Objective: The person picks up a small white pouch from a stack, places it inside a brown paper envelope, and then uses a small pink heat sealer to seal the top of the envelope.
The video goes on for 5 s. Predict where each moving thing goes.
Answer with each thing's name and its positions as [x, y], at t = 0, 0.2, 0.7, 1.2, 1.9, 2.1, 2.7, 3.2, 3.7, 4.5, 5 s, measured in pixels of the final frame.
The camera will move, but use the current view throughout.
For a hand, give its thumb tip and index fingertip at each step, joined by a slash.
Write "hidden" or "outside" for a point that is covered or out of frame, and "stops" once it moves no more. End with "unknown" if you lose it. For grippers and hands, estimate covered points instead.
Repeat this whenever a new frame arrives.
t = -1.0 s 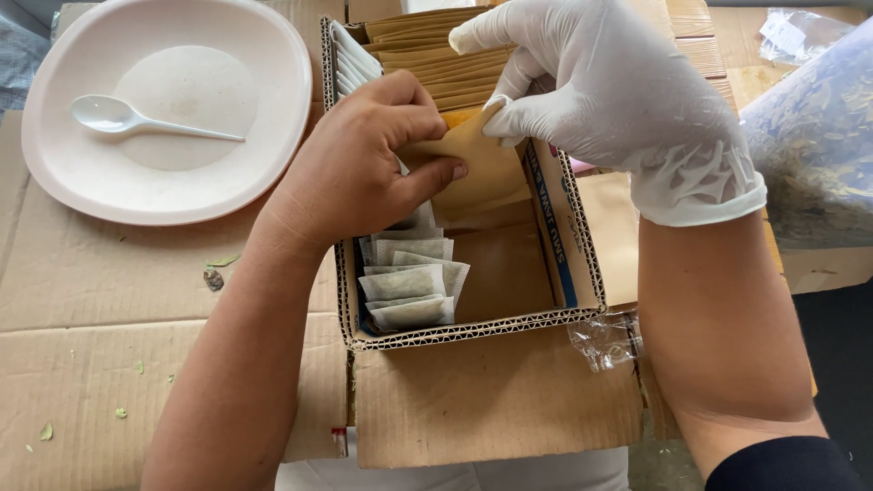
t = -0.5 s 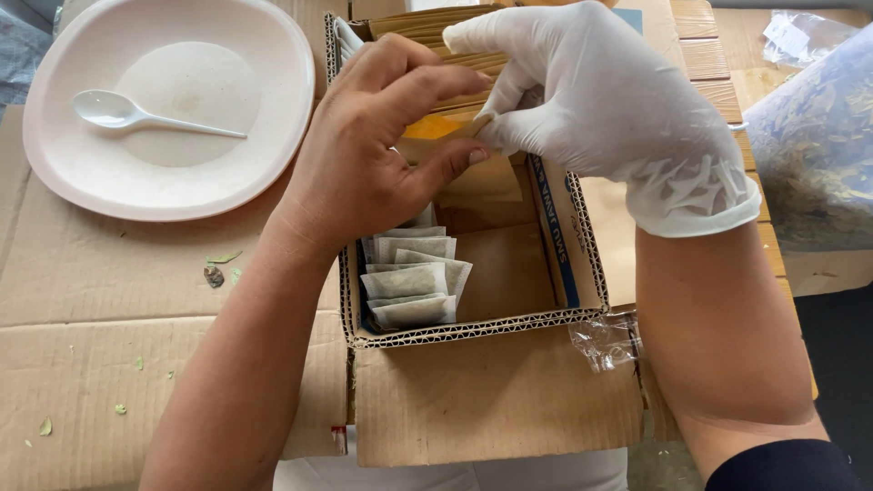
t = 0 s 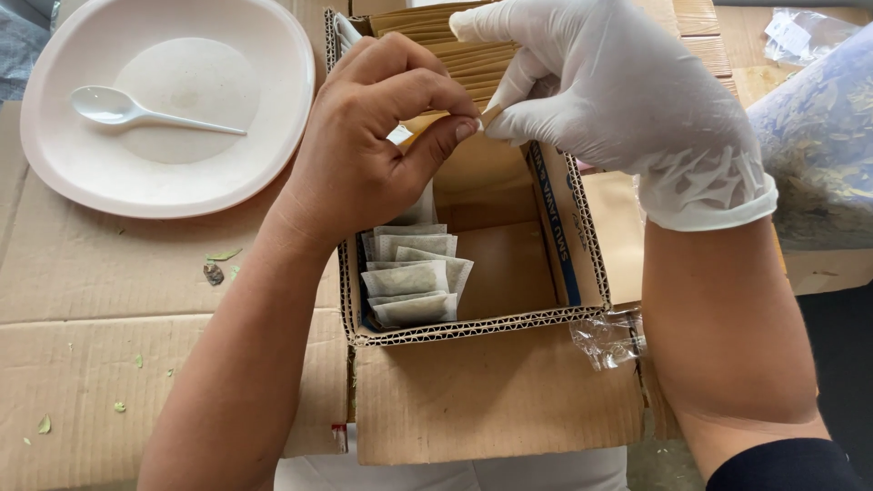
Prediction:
brown paper envelope: [476, 155] [481, 156] [483, 154] [486, 151] [485, 147] [483, 147] [480, 139] [474, 128] [479, 142] [481, 132] [481, 130]
left hand: [475, 117]/[472, 115] [457, 120]/[455, 122] [477, 150]/[462, 120] [469, 158]/[454, 134] [468, 155]/[448, 118] [464, 156]/[443, 120] [470, 136]/[450, 102] [463, 129]/[435, 57] [461, 134]/[443, 109] [447, 131]/[429, 109] [461, 123]/[453, 35]
right hand: [498, 126]/[454, 29] [510, 125]/[467, 21] [513, 116]/[477, 18] [513, 116]/[478, 31] [513, 110]/[485, 55] [519, 113]/[480, 22] [513, 102]/[488, 19] [521, 96]/[500, 60] [516, 111]/[472, 39] [520, 89]/[487, 27] [514, 83]/[494, 27]

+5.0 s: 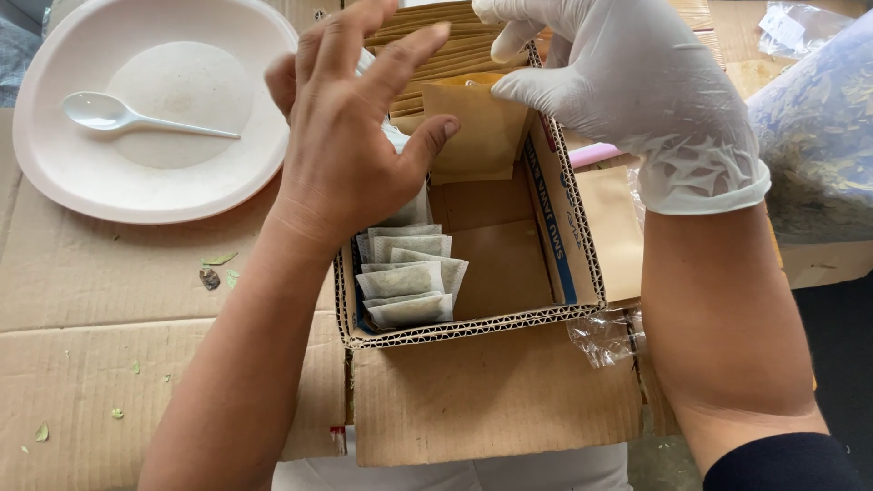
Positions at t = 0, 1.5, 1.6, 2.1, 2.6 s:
left hand: [454, 122]/[442, 33] [469, 135]/[452, 106] [468, 131]/[456, 100] [468, 137]/[460, 62] [623, 181]/[600, 47]
right hand: [506, 80]/[484, 24] [511, 96]/[492, 82] [512, 93]/[495, 77] [517, 104]/[499, 58] [607, 120]/[599, 82]

